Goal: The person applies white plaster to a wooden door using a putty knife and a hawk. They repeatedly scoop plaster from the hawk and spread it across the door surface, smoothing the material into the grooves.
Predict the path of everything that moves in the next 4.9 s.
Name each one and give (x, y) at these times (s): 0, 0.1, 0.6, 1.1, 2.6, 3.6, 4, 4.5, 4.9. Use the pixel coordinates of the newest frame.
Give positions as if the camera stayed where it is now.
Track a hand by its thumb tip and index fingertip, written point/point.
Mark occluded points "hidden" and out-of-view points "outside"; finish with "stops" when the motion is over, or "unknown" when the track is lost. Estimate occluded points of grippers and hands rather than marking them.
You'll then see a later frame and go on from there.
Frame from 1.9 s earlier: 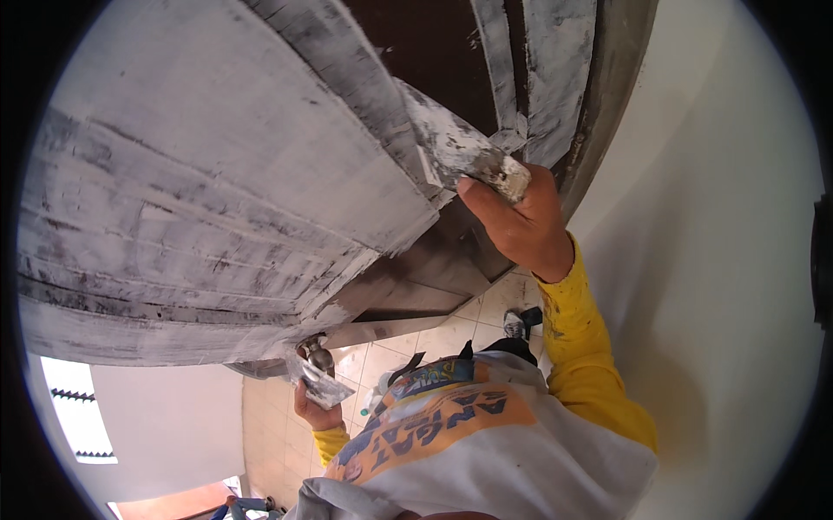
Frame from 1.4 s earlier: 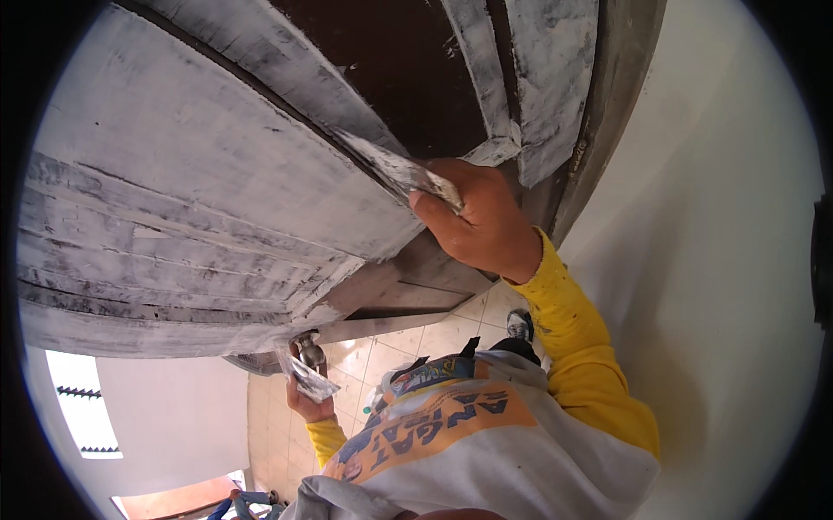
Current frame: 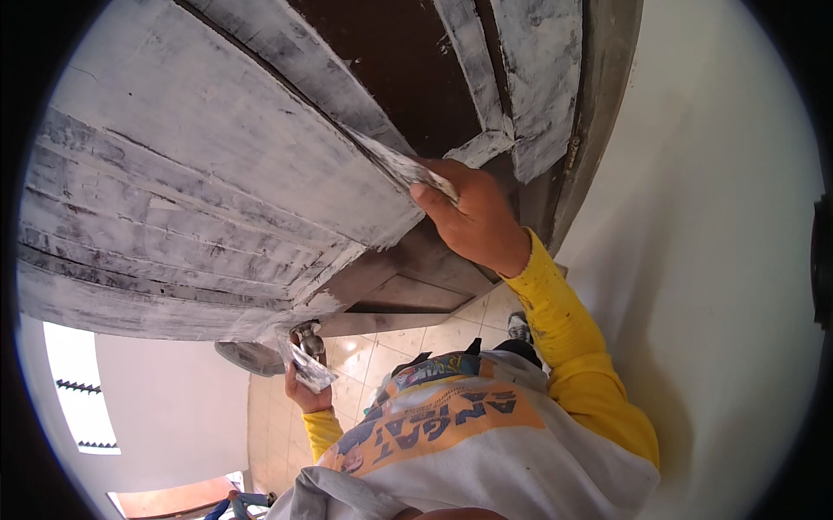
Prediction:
wide metal plaster scraper: (406, 169) (403, 173) (418, 196) (405, 226) (359, 387) (400, 130) (388, 145) (373, 122) (385, 105)
wide metal plaster scraper: (307, 365) (307, 367) (307, 367) (308, 368) (296, 354) (335, 352) stops
left hand: (290, 366)/(293, 337) (290, 366)/(292, 337) (288, 366)/(290, 337) (288, 367)/(290, 339) (299, 366)/(288, 348) (324, 361)/(319, 349) (309, 351)/(320, 340) stops
right hand: (418, 189)/(406, 168) (411, 193)/(399, 172) (424, 212)/(414, 188) (412, 255)/(412, 202) (388, 388)/(359, 384) (415, 156)/(411, 158) (401, 166)/(393, 157) (384, 146)/(376, 139) (399, 134)/(386, 123)

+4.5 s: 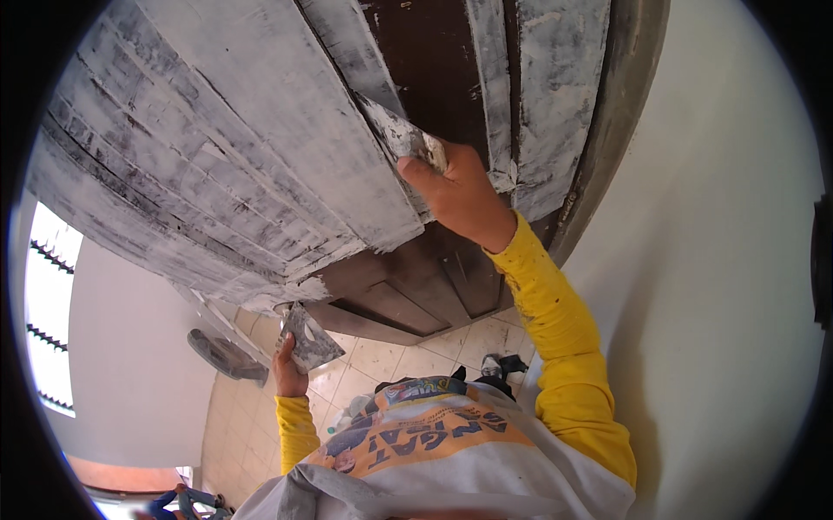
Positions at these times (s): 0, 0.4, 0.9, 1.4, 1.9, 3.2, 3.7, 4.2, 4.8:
wide metal plaster scraper: (404, 139) (417, 128) (400, 149) (392, 130) (382, 93) (316, 322) (380, 225) (405, 91) (415, 105)
wide metal plaster scraper: (308, 339) (308, 340) (309, 340) (308, 339) (308, 340) (248, 319) (286, 324) (305, 334) (304, 333)
left hand: (288, 334)/(300, 328) (289, 336)/(297, 328) (288, 336)/(298, 327) (289, 335)/(298, 326) (288, 335)/(296, 326) (252, 352)/(235, 321) (294, 349)/(292, 329) (295, 332)/(292, 323) (294, 331)/(288, 323)
right hand: (408, 161)/(403, 154) (423, 154)/(414, 143) (406, 180)/(393, 146) (391, 156)/(380, 125) (385, 122)/(373, 98) (338, 314)/(324, 303) (404, 251)/(391, 211) (413, 109)/(419, 126) (421, 124)/(412, 135)

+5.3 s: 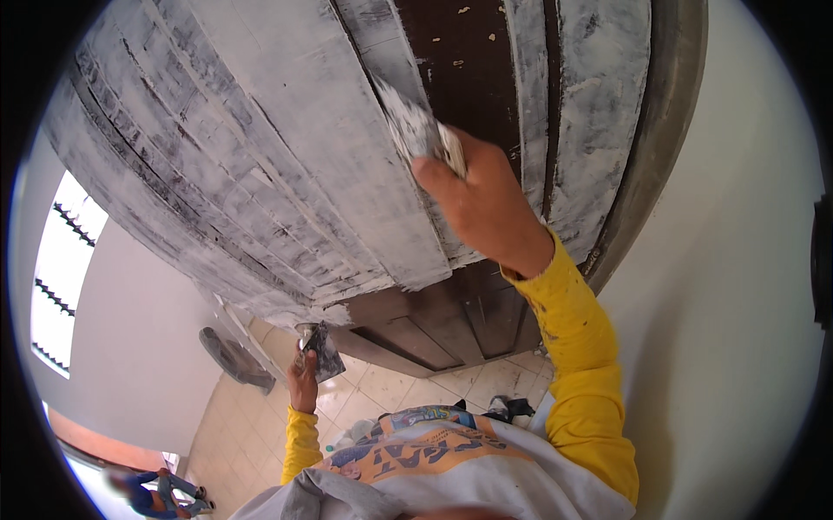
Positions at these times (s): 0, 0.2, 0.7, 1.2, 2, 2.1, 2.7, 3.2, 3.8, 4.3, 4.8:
wide metal plaster scraper: (418, 131) (467, 139) (440, 192) (428, 147) (450, 161) (449, 146) (453, 144) (456, 167) (414, 128) (396, 74) (362, 86)
right hand: (423, 160)/(416, 158) (463, 165)/(453, 164) (443, 214)/(428, 189) (431, 168)/(419, 163) (434, 207)/(429, 160) (431, 193)/(432, 142) (451, 170)/(435, 139) (458, 189)/(449, 181) (425, 154)/(410, 142) (395, 100)/(376, 86) (368, 130)/(380, 66)

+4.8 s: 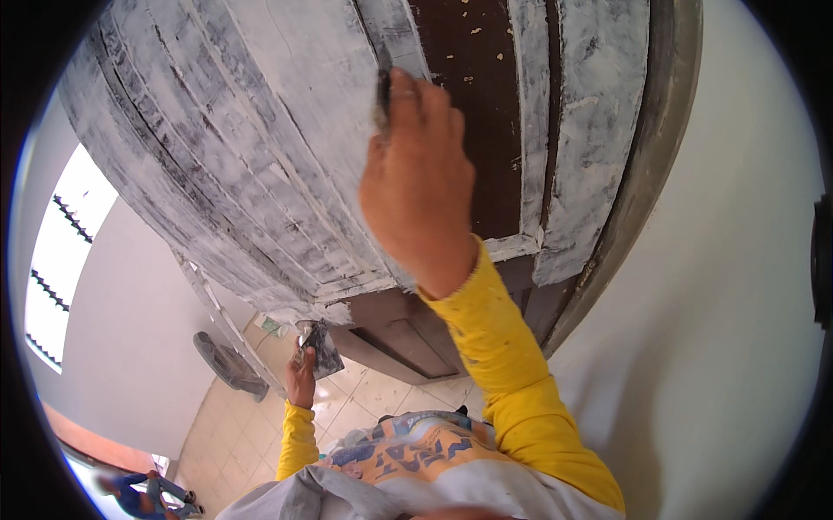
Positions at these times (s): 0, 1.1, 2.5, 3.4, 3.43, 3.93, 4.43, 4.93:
wide metal plaster scraper: (383, 94) (431, 73) (349, 24) (444, 44) (439, 40) outside outside outside
right hand: (386, 133)/(400, 76) (426, 94)/(426, 91) (358, 72)/(371, 19) (448, 53)/(435, 64) (445, 43)/(433, 56) (368, 22)/(369, 24) outside/(398, 8) (361, 15)/outside

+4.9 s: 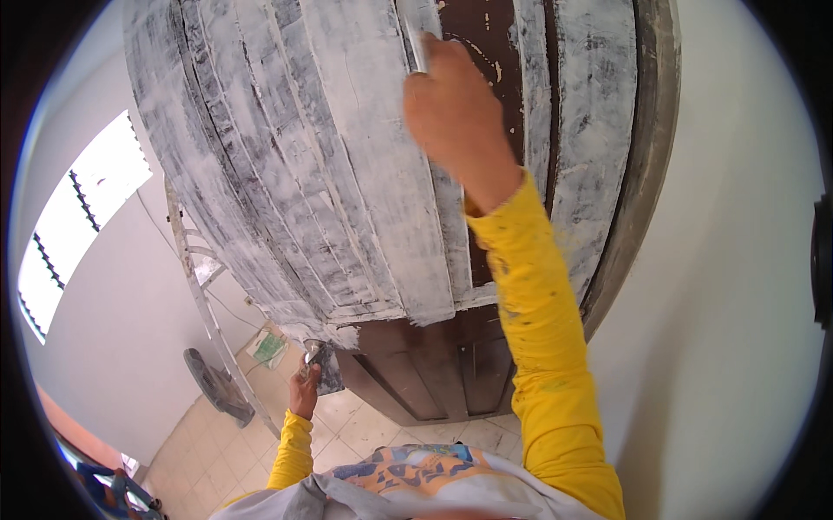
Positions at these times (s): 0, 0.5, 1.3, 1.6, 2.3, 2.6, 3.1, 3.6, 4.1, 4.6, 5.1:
wide metal plaster scraper: (418, 39) (455, 60) (441, 37) (439, 66) (452, 22) outside (448, 18) (448, 14) (423, 17) outside outside
right hand: (417, 85)/(423, 55) (456, 62)/(443, 53) (427, 37)/(426, 34) (429, 65)/(417, 60) (436, 33)/(438, 29) (353, 32)/(387, 2) (443, 7)/(443, 9) (450, 5)/(450, 9) (398, 4)/(403, 10) outside outside

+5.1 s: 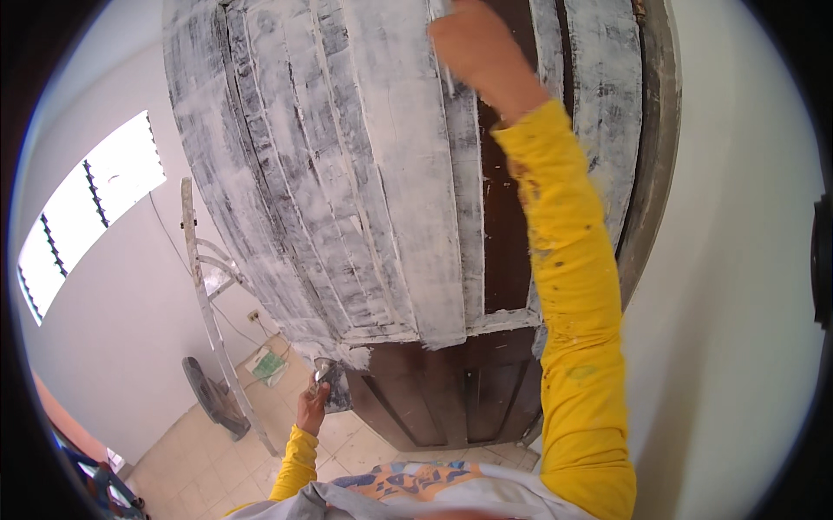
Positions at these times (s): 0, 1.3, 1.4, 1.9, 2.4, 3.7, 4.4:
wide metal plaster scraper: (444, 32) (450, 20) (441, 24) (457, 20) (464, 74) (252, 386) (506, 29)
wide metal plaster scraper: (335, 389) (334, 391) (335, 389) (332, 394) (325, 392) (226, 381) (337, 380)
left hand: (327, 384)/(324, 374) (327, 387)/(323, 378) (329, 386)/(326, 377) (326, 390)/(322, 381) (319, 391)/(314, 381) (241, 399)/(223, 386) (330, 384)/(329, 373)
right hand: (442, 30)/(446, 26) (442, 4)/(440, 11) (423, 12)/(426, 18) (454, 1)/(445, 11) (472, 86)/(468, 78) (261, 375)/(247, 365) (521, 31)/(515, 13)

